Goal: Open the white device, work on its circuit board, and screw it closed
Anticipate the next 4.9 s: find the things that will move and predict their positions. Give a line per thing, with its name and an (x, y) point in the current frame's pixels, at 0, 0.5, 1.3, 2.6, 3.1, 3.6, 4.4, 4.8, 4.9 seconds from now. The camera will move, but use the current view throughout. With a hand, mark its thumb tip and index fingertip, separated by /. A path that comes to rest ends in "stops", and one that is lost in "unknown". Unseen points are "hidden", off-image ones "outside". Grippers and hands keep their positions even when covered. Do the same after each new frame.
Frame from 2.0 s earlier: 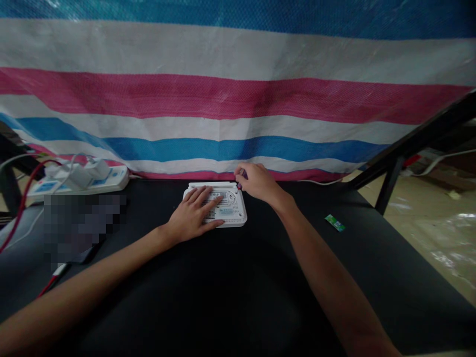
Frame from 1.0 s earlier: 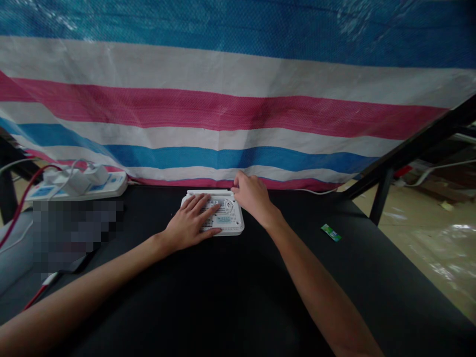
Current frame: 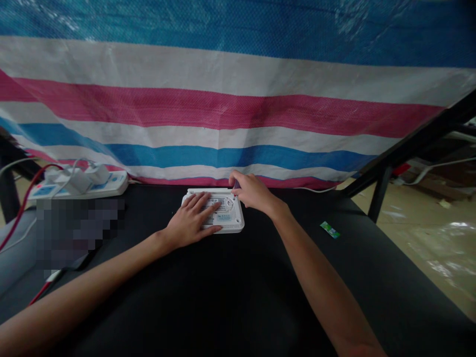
right hand: (235, 192)/(230, 187) (235, 189)/(233, 185) (232, 187)/(235, 180) (233, 188)/(234, 181) (227, 186)/(233, 187) (236, 168)/(234, 186) (240, 170)/(242, 185) (236, 172)/(232, 185) (234, 173)/(234, 185)

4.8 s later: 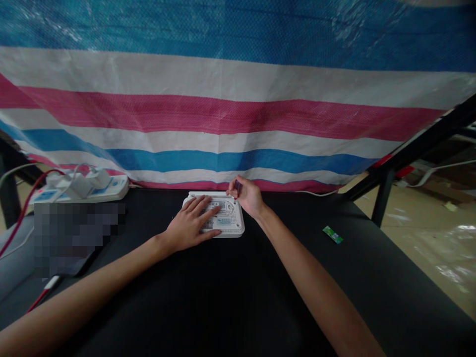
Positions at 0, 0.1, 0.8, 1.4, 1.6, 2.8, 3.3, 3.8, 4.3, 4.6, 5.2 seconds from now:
purple-handled screwdriver: (237, 187) (237, 188) (240, 187) (253, 179) (255, 185) (236, 194) (240, 194) (242, 193) (238, 197) stops
left hand: (218, 232)/(220, 206) (218, 231)/(220, 206) (218, 232)/(220, 206) (218, 231)/(220, 206) (218, 231)/(221, 205) (218, 218)/(216, 221) (213, 209)/(211, 205) (213, 200)/(201, 218) (218, 213)/(212, 224) (218, 212)/(213, 224) (214, 215)/(213, 223)
right hand: (237, 174)/(233, 188) (235, 176)/(235, 188) (240, 174)/(239, 193) (251, 163)/(256, 185) (248, 171)/(255, 187) (250, 171)/(245, 195) (262, 174)/(252, 195) (267, 168)/(252, 195) (263, 169)/(248, 199) (258, 172)/(247, 199) (260, 172)/(246, 203)

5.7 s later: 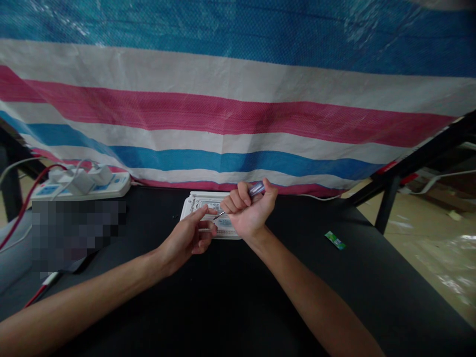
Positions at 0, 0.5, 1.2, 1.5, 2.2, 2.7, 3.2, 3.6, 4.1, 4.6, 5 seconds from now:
purple-handled screwdriver: (242, 199) (255, 195) (248, 206) (250, 206) (250, 207) (249, 204) (246, 210) (246, 206) (244, 211) stops
left hand: (210, 204)/(216, 213) (219, 236)/(219, 205) (218, 234)/(218, 204) unknown
right hand: (265, 172)/(252, 203) (262, 175)/(261, 202) (248, 194)/(250, 216) (250, 194)/(252, 217) (247, 198)/(252, 213) (249, 194)/(252, 209) (248, 199)/(245, 213) (249, 200)/(246, 210) (242, 200)/(238, 205) (241, 198)/(243, 208) (243, 211)/(243, 213)

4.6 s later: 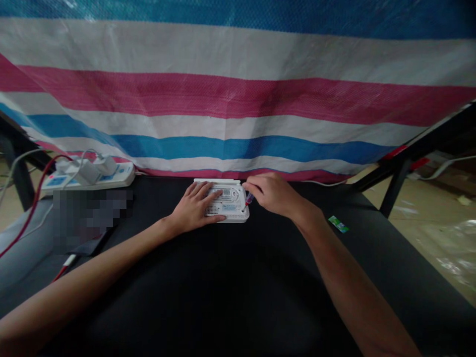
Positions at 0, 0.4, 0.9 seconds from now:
right hand: (245, 184)/(247, 194) (247, 197)/(248, 199) (247, 198)/(241, 196)

